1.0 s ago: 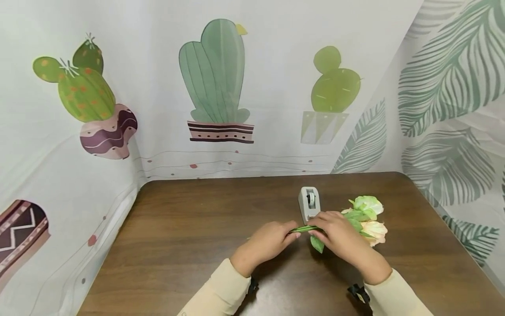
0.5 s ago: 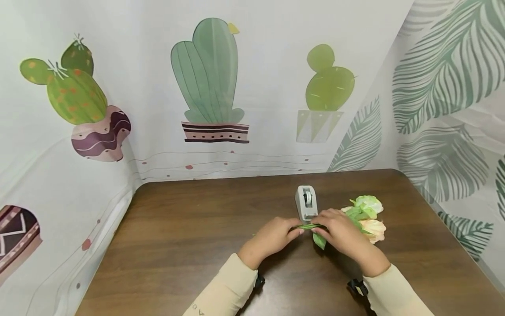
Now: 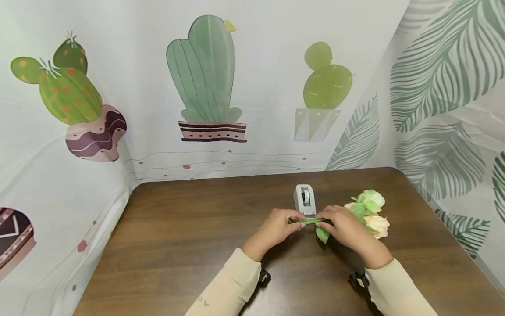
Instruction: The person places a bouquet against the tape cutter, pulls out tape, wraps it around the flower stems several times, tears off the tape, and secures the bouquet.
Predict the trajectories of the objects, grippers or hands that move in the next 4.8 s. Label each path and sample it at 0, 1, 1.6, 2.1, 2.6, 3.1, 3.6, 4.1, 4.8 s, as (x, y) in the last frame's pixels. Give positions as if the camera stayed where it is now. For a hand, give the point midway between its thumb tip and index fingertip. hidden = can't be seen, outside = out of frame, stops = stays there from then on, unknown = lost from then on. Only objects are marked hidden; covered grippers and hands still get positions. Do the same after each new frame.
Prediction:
right hand: (310, 221) (310, 211) (306, 210) (307, 209) (305, 209) (304, 208) (306, 205) (308, 202) (308, 209)

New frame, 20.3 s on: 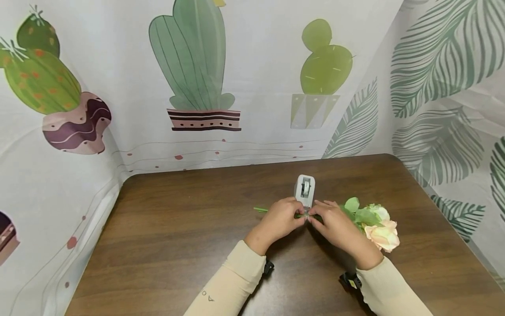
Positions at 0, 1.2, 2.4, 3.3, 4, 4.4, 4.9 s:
right hand: (303, 217) (303, 216) (301, 214) (301, 214) (301, 214) (303, 210) (301, 205)

